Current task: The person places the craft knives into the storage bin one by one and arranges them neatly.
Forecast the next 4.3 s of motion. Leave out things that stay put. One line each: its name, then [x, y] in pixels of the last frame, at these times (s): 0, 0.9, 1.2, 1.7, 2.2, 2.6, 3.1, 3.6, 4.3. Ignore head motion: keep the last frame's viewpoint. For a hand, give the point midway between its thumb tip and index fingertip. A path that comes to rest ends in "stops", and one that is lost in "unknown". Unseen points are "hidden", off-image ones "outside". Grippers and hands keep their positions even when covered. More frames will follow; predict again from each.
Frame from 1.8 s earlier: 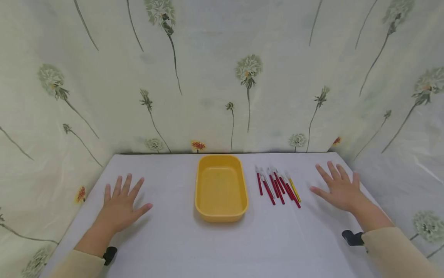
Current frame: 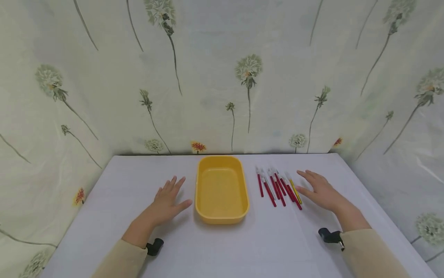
left hand: [198, 187] [210, 187] [212, 187] [212, 189] [212, 193] stops

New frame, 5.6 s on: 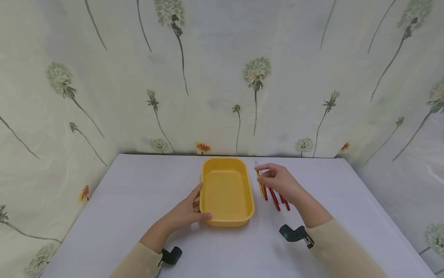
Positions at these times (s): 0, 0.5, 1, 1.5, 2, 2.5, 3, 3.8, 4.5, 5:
yellow craft knife: [259, 181] [237, 180] [224, 179] [215, 181] [212, 186] [211, 190] stops
right hand: [263, 173] [242, 174] [231, 174] [222, 177] [218, 180] [218, 184] [218, 185] [220, 183] [227, 175] [237, 174]

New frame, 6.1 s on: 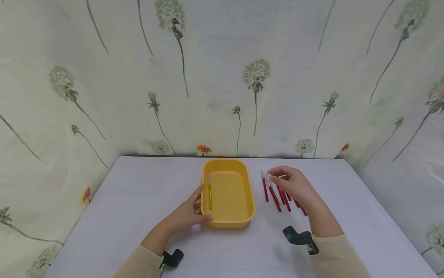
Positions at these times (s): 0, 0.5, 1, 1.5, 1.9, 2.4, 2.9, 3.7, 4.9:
red craft knife: [300, 203] [300, 203] [300, 203] [300, 203] [299, 200] [300, 200] [300, 199] [301, 199] [301, 193]
right hand: [275, 174] [290, 177] [298, 182] [300, 190] [300, 191] [300, 191] [302, 191] [304, 191] [303, 183]

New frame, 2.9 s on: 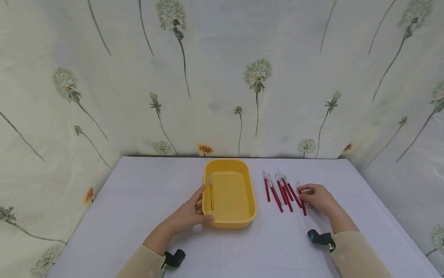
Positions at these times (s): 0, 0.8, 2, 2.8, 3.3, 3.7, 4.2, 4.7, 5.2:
red craft knife: [302, 199] [303, 200] [302, 194] [281, 185] [263, 180] [248, 181] [233, 181] [223, 185] [218, 188]
right hand: [304, 192] [306, 191] [304, 183] [285, 175] [267, 171] [253, 171] [239, 174] [229, 178] [225, 181]

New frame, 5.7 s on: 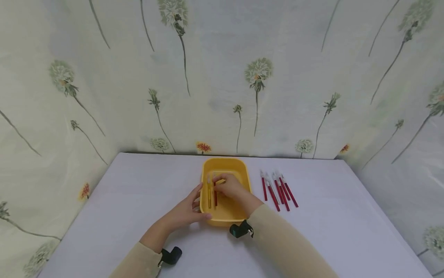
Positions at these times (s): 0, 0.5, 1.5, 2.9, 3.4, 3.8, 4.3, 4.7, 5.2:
right hand: [222, 183] [221, 184] [222, 183] [243, 176] [269, 174] [285, 176] [293, 178] [295, 182] [294, 185]

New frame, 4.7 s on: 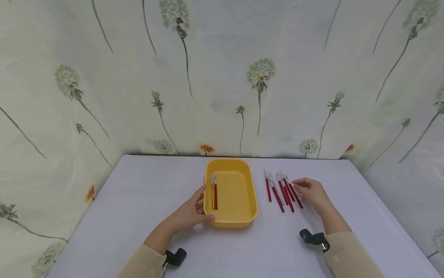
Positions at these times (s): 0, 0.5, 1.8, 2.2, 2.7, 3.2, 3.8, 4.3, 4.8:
red craft knife: [295, 194] [296, 194] [296, 193] [297, 192] [299, 191] [295, 185] [284, 180] [266, 176] [250, 177]
right hand: [299, 183] [299, 186] [299, 188] [300, 186] [302, 184] [299, 176] [289, 172] [273, 171] [257, 171]

